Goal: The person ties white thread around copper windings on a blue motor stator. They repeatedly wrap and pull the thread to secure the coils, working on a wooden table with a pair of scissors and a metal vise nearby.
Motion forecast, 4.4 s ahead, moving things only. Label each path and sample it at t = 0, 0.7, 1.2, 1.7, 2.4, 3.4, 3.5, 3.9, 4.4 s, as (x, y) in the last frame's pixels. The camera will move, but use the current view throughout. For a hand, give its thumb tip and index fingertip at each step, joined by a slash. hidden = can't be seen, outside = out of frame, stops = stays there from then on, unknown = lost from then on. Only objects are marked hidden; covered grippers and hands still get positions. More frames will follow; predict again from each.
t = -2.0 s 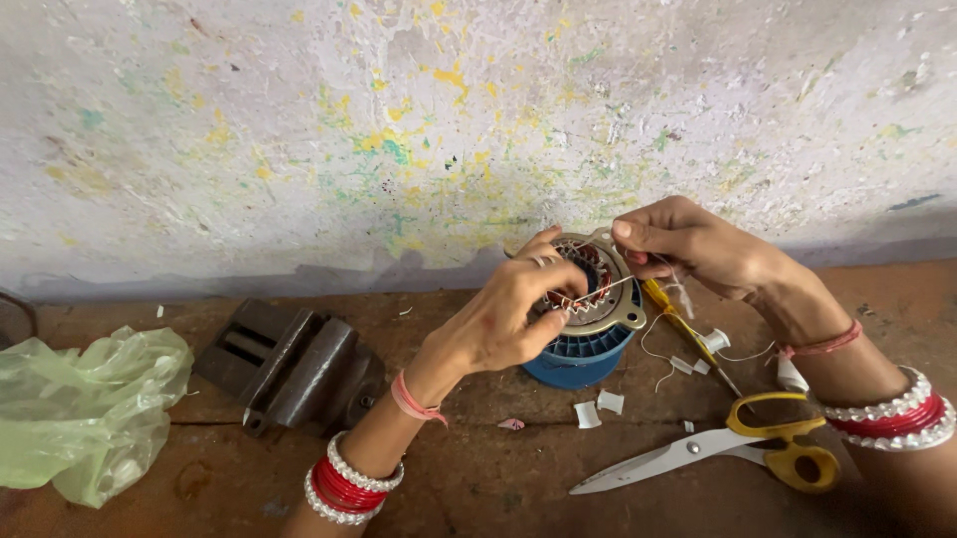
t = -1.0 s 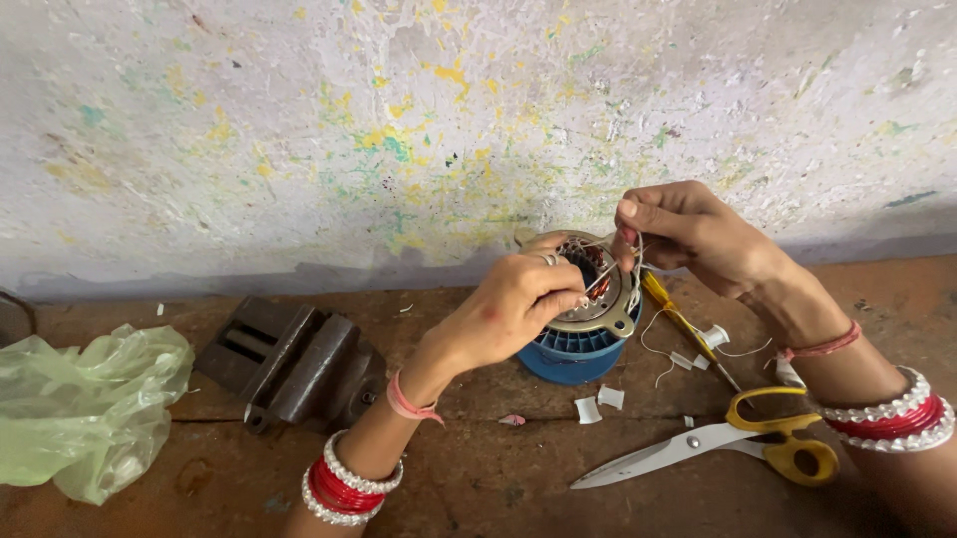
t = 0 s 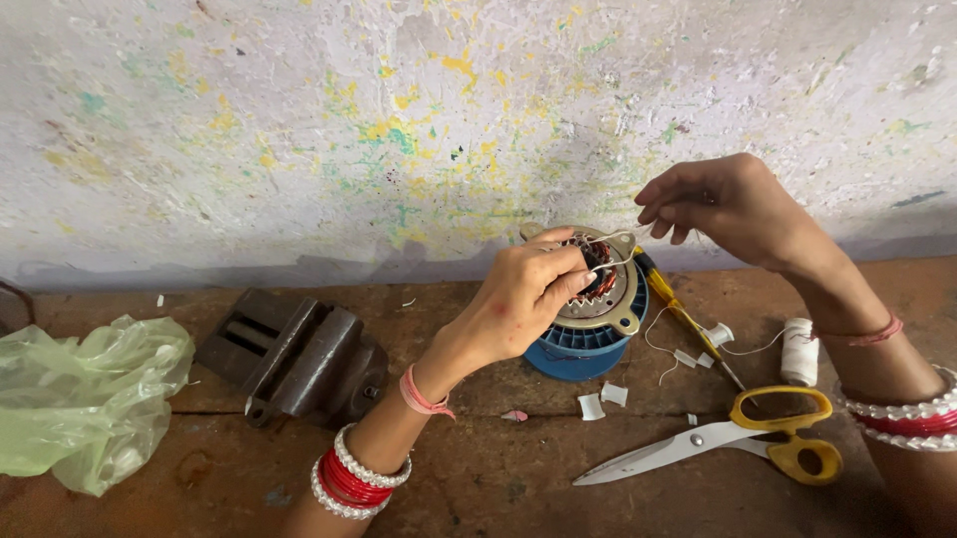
white lacing thread: (628, 247) (628, 238) (631, 270) (614, 273) (617, 278) (634, 303) (634, 303) (634, 304) (615, 278)
left hand: (590, 275)/(575, 279) (591, 278)/(571, 281) (594, 275)/(579, 278) (594, 277)/(581, 274) (593, 276)/(575, 274) (587, 278)/(585, 270) stops
right hand: (662, 212)/(643, 201) (678, 177)/(672, 164) (672, 197)/(678, 187) (635, 248)/(634, 231) (633, 259)/(610, 249) (633, 276)/(600, 260) (634, 273)/(604, 257) (638, 277)/(616, 264) (630, 275)/(616, 261)

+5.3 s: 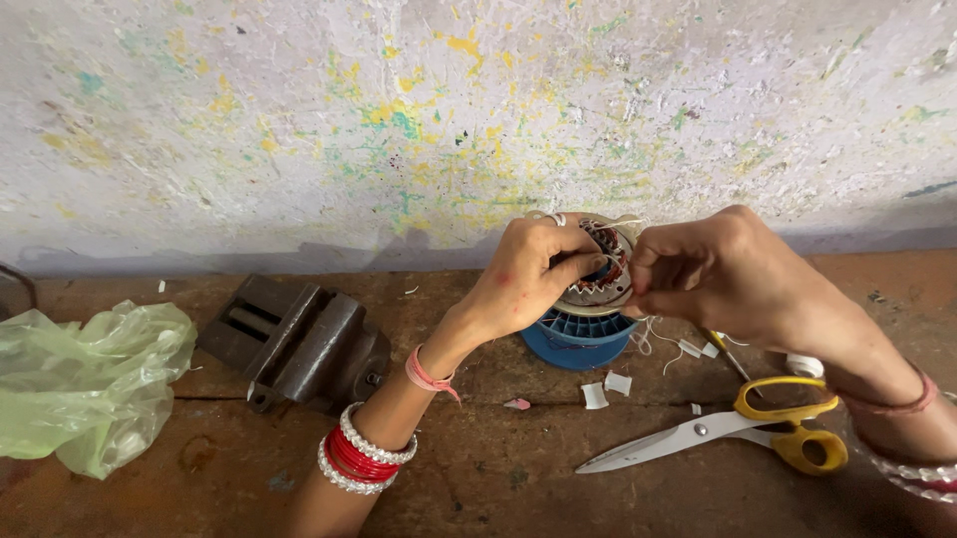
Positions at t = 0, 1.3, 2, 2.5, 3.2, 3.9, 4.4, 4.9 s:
white lacing thread: (621, 263) (609, 256) (614, 226) (605, 228) (608, 249) (604, 241) stops
right hand: (634, 298)/(635, 289) (610, 318)/(624, 309) (598, 304)/(601, 291) (595, 294)/(606, 275) (621, 268)/(610, 251) (591, 315)/(577, 258) (621, 267)/(603, 254) (616, 259)/(599, 256)

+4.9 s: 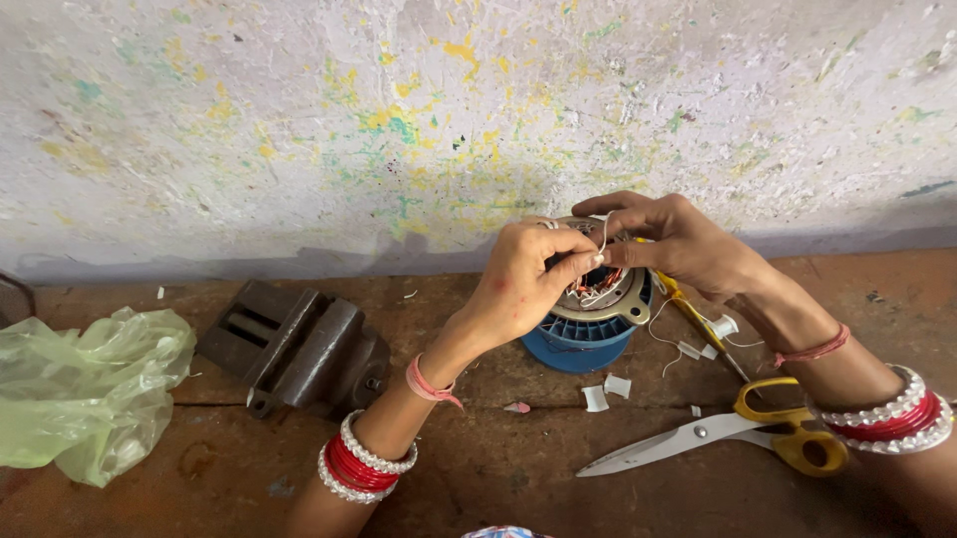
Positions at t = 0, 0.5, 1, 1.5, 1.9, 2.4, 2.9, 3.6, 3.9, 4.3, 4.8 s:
white lacing thread: (604, 241) (604, 241) (624, 226) (663, 241) (664, 281) (613, 266) (630, 241) (646, 250) (649, 249) (630, 266) (622, 245)
left hand: (595, 258)/(594, 257) (598, 258)/(596, 256) (591, 258)/(595, 255) (592, 256)/(594, 254) (592, 255)/(591, 254) (595, 255)/(596, 252) (592, 257)/(595, 252) (596, 260)/(598, 252) (619, 316)/(593, 288) (617, 328)/(577, 285) (620, 317)/(590, 288)
right hand: (610, 260)/(594, 257) (606, 268)/(595, 259) (669, 182)/(656, 190) (865, 82)/(861, 93) (742, 144)/(715, 144) (615, 285)/(626, 245) (679, 209)/(672, 223) (760, 138)/(766, 184) (728, 142)/(725, 179) (682, 259)/(678, 211) (681, 208)/(668, 210)

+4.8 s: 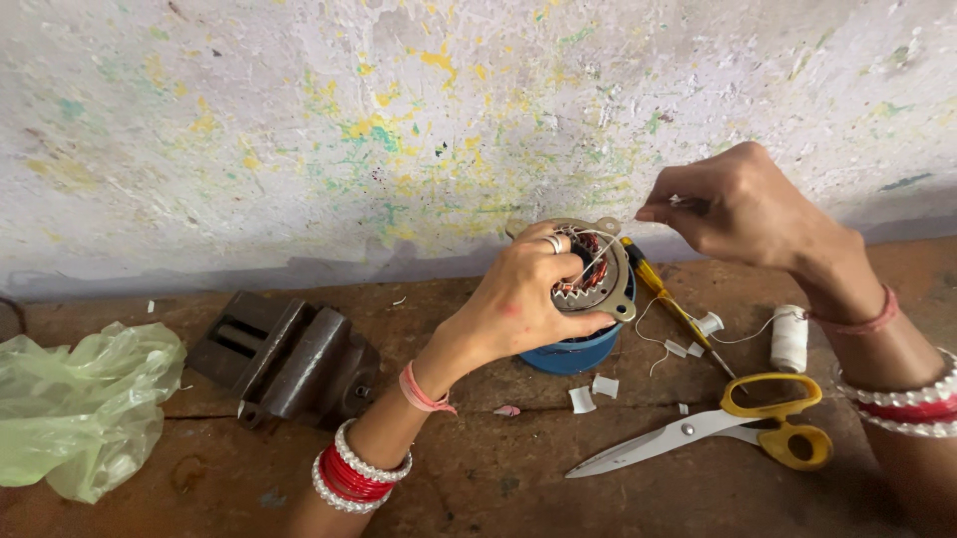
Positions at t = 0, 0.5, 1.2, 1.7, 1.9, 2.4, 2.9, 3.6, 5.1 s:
white lacing thread: (607, 247) (614, 229) (602, 233) (612, 239) (593, 245) (587, 247) (587, 247) (594, 244) (612, 246)
left hand: (605, 318)/(576, 290) (576, 283)/(569, 285) (577, 278)/(559, 279) stops
right hand: (665, 209)/(652, 211) (676, 168)/(686, 170) (671, 241)/(622, 218) (675, 189)/(658, 208) (656, 171)/(650, 180) (611, 239)/(592, 226) (620, 230)/(600, 216) (626, 240)/(607, 221) (683, 203)/(674, 209)

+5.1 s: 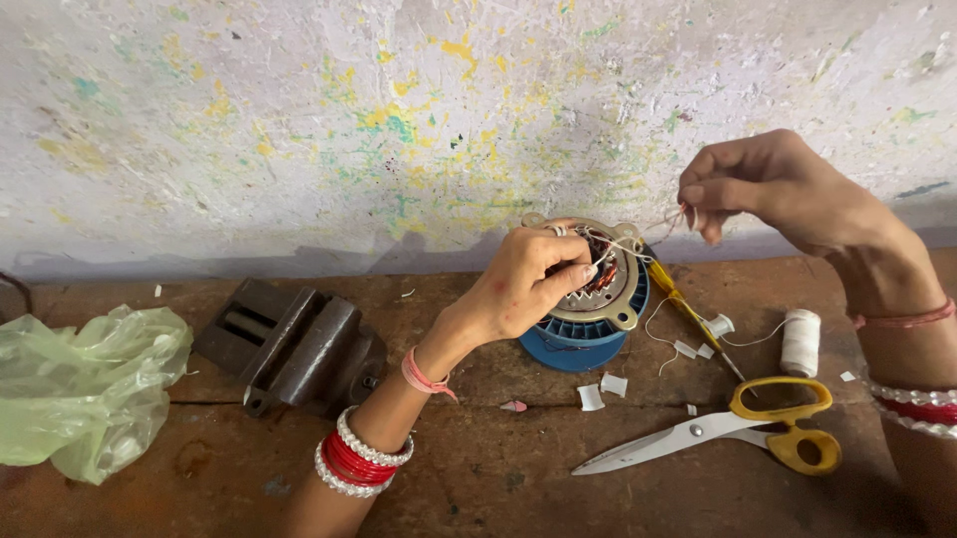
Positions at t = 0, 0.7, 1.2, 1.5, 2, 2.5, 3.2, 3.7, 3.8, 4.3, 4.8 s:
white lacing thread: (625, 242) (612, 258) (610, 262) stops
left hand: (593, 272)/(573, 273) (593, 274)/(573, 273) (591, 275)/(578, 274) (587, 274)/(576, 275) (589, 272)/(577, 276) (590, 270)/(577, 270) (588, 264)/(579, 273) (591, 268)/(580, 264) (595, 269)/(583, 265) (596, 269)/(591, 262) (591, 263)/(576, 269)
right hand: (699, 201)/(689, 207) (645, 256)/(629, 253) (645, 274)/(631, 274) (619, 305)/(603, 295) (630, 295)/(613, 261) (623, 263)/(607, 237) (586, 307)/(579, 272) (589, 304)/(584, 273) (586, 303)/(584, 274) (583, 300)/(591, 294) (617, 297)/(582, 260)

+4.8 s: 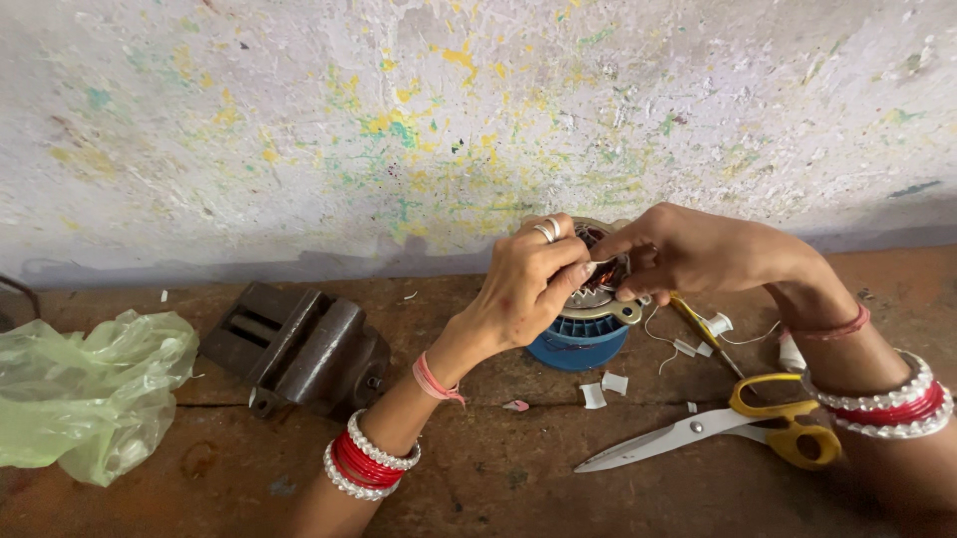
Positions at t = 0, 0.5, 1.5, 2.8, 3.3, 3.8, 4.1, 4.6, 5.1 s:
white lacing thread: (601, 263) (601, 260) (606, 273) (597, 264) (594, 259) (588, 256) (591, 247) (612, 243) (612, 258)
right hand: (615, 298)/(581, 261) (594, 298)/(581, 267) (586, 312)/(590, 294) (591, 298)/(582, 289) (589, 285)/(575, 264) (588, 273)/(592, 257) (600, 239)/(576, 216) (625, 255)/(589, 236) (624, 271)/(601, 261)

